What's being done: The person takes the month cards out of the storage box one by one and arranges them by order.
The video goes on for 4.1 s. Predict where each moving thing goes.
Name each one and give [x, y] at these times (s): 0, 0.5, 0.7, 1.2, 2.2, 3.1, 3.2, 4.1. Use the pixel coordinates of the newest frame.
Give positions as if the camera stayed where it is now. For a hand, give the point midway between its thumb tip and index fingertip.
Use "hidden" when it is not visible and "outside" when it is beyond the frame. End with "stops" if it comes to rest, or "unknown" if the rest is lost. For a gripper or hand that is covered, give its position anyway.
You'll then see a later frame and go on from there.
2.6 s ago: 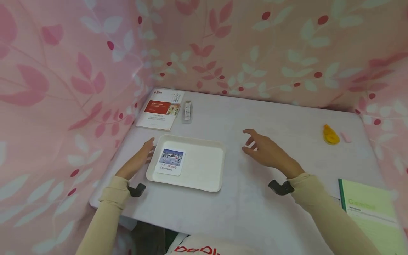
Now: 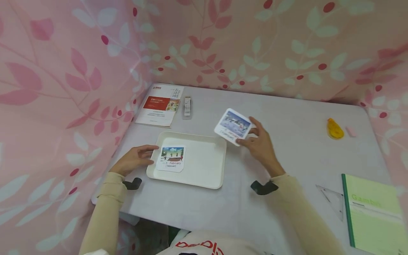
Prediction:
January card with snowy scene: [233, 127] [249, 154] [247, 153] [245, 153] stops
February card with winter scene: [171, 159] [171, 159] [171, 159] [171, 159] [171, 159] [173, 158] [173, 158] [216, 140]
right hand: [241, 130] [257, 153] [254, 152] [253, 153] [183, 151] [180, 154] [179, 154] [224, 139]

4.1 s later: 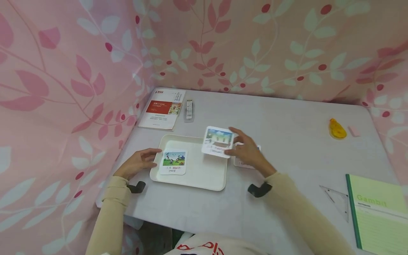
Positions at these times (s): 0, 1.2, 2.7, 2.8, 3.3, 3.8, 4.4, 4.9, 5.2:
February card with winter scene: [218, 142] [278, 160] stops
March card with green field: [173, 162] [173, 162] [173, 162] [173, 162] [175, 162] [181, 158] [200, 149] [304, 153] [312, 162]
right hand: [226, 140] [284, 159] [184, 157] [181, 159] [181, 160] [186, 157] [209, 148] [312, 151] [320, 160]

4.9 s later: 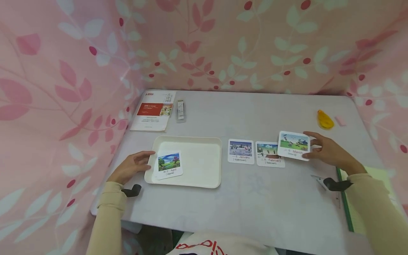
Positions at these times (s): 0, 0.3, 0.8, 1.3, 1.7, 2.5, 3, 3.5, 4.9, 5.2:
March card with green field: [294, 145] [302, 154] [300, 155] stops
April card with spring landscape: [169, 165] [169, 165] [169, 165] [169, 165] [169, 165] [169, 165] [169, 165] [169, 165] [188, 150] [233, 154]
right hand: [301, 144] [309, 151] [307, 155] [308, 154] [291, 132] [176, 157] [171, 161] [174, 161] [195, 148] [241, 155]

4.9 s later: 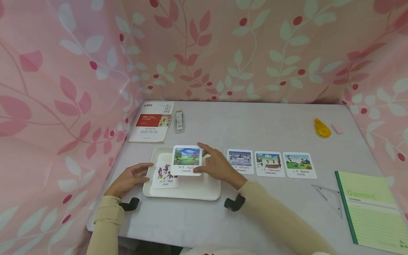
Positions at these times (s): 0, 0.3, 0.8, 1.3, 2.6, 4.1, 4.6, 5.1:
April card with spring landscape: [187, 160] [232, 163] [239, 190] stops
May card with cartoon figures: [166, 176] [166, 176] [166, 176] [166, 176] [166, 176] [170, 171] [181, 163] [257, 166]
right hand: [194, 158] [240, 164] [246, 188] [245, 190] [197, 167] [176, 168] [189, 161] [263, 165]

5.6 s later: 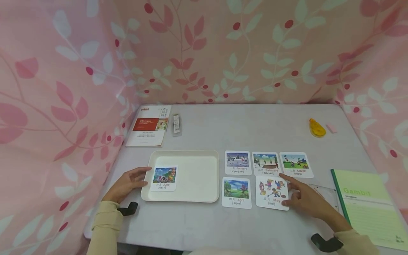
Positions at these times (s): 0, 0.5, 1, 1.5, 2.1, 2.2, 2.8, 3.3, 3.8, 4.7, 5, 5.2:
June card with colorful garden: [164, 178] [164, 178] [164, 178] [164, 178] [164, 178] [164, 178] [162, 178] [165, 177] [230, 163] [299, 196] stops
right hand: [280, 190] [276, 192] [275, 193] [253, 169] [173, 173] [171, 174] [170, 175] [172, 172] [238, 162] [305, 192] stops

